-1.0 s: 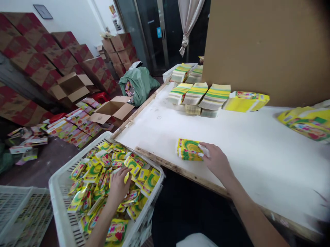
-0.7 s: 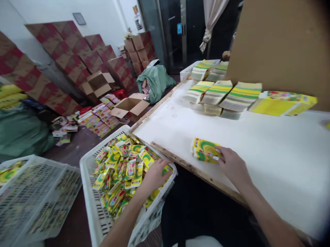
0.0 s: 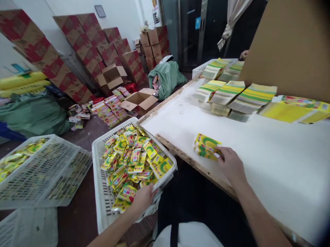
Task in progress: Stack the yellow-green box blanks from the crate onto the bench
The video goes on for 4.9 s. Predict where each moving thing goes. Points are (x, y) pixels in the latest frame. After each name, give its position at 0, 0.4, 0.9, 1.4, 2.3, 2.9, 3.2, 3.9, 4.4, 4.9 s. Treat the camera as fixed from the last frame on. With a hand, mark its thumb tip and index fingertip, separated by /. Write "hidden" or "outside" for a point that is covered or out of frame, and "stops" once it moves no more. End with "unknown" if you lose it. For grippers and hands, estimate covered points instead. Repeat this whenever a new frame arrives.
white plastic crate of yellow-green boxes: (133, 172) (129, 164) (129, 162) (129, 162) (128, 162) (125, 167) stops
yellow-green box blank: (209, 144) (209, 144) (209, 144) (209, 144) (210, 145) (206, 151) (203, 155) (192, 164) (196, 166) (205, 176)
left hand: (156, 190)/(154, 191) (148, 176)/(146, 177) (149, 177)/(146, 179) unknown

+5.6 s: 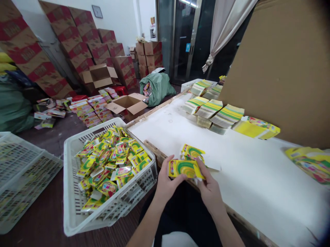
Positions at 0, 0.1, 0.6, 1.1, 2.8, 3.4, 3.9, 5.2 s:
yellow-green box blank: (185, 169) (178, 172) (173, 172) hidden hidden hidden hidden hidden
yellow-green box blank: (194, 152) (194, 152) (194, 152) (194, 152) (191, 176) (184, 165) (175, 174) (190, 172)
left hand: (185, 174)/(174, 157) (170, 163)/(166, 155) (160, 160)/(161, 158) (129, 154)/(116, 151) (194, 190)/(190, 162) (183, 169)/(170, 154) (168, 163)/(170, 160) (188, 176)/(189, 174)
right hand: (195, 176)/(197, 158) (189, 182)/(188, 164) (176, 181)/(175, 169) (205, 163)/(200, 157) (199, 172)/(198, 159) (195, 172)/(196, 157) unknown

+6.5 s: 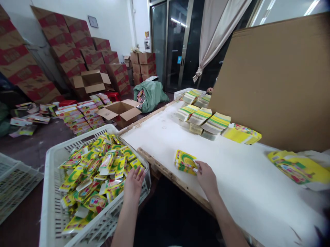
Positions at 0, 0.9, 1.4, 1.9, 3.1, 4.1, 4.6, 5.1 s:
yellow-green box blank: (187, 159) (167, 180) (180, 179) (188, 181) (177, 182) (129, 166) hidden hidden
yellow-green box blank: hidden (187, 159) (187, 159) (187, 159) (187, 159) (187, 159) (188, 160) (171, 170)
left hand: (135, 170)/(135, 168) (164, 171)/(171, 171) (176, 177)/(176, 172) (193, 199)/(186, 173) (164, 170)/(165, 167) (118, 170)/(128, 165) (115, 170)/(118, 169) (163, 170)/(161, 161)
right hand: (199, 171)/(194, 163) (176, 197)/(178, 190) (194, 185)/(191, 183) (198, 182)/(204, 165) (186, 194)/(180, 179) (193, 173)/(193, 161) (197, 169)/(193, 161) (185, 178)/(185, 170)

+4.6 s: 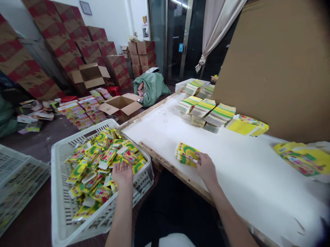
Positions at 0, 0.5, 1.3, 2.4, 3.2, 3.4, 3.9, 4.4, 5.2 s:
yellow-green box blank: (189, 152) (172, 163) (170, 175) (189, 182) (179, 178) (176, 175) hidden hidden hidden
yellow-green box blank: hidden (189, 151) (189, 151) (189, 151) (189, 151) (189, 151) (190, 150) (163, 169) (183, 171)
left hand: (117, 164)/(119, 162) (163, 164)/(161, 155) (173, 168)/(168, 165) (190, 196)/(190, 177) (166, 165)/(166, 160) (164, 165)/(164, 160) (141, 158)/(130, 152) (159, 160)/(167, 163) (186, 184)/(174, 155)
right hand: (199, 161)/(194, 154) (186, 171)/(187, 162) (178, 187)/(176, 178) (188, 178)/(187, 163) (183, 190)/(179, 178) (180, 186)/(179, 170) (200, 163)/(196, 155) (176, 192)/(177, 182) (197, 178)/(189, 177)

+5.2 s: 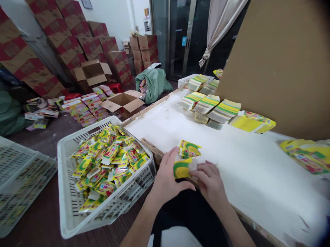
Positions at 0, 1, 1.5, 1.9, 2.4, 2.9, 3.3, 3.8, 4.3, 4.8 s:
yellow-green box blank: (186, 168) (187, 168) (180, 174) (177, 173) (131, 144) hidden hidden hidden hidden hidden
yellow-green box blank: (191, 148) (191, 148) (191, 148) (191, 148) (192, 149) (187, 150) (170, 156) (191, 145) (204, 148) (183, 142)
left hand: (189, 181)/(177, 152) (185, 173)/(172, 154) (165, 160)/(166, 160) (164, 161)/(164, 161) (118, 150)/(104, 151) (175, 160)/(172, 151) (168, 144)/(172, 149) (184, 147)/(179, 141) (203, 165)/(196, 144) (188, 152)/(181, 140)
right hand: (199, 175)/(192, 173) (196, 173)/(198, 157) (187, 183)/(182, 171) (184, 184)/(180, 174) (202, 159)/(200, 149) (194, 162)/(197, 154) (177, 175)/(178, 162) (201, 155)/(199, 154) (207, 152)/(214, 138) (200, 158)/(202, 140)

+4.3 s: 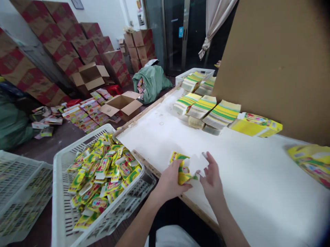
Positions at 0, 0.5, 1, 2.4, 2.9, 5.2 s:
yellow-green box blank: (189, 173) (166, 164) (154, 161) (165, 159) (163, 159) hidden
small stack of yellow-green box blanks: (179, 161) (186, 165) (177, 149) (173, 144) stops
left hand: (191, 187)/(185, 161) (175, 171)/(168, 157) (165, 168)/(158, 156) (154, 152)/(153, 149) (153, 151)/(153, 151) (119, 172)/(116, 165)
right hand: (196, 172)/(204, 155) (190, 175)/(193, 155) (182, 158)/(173, 146) (175, 165)/(178, 149) (172, 168)/(167, 163) (182, 152)/(184, 145)

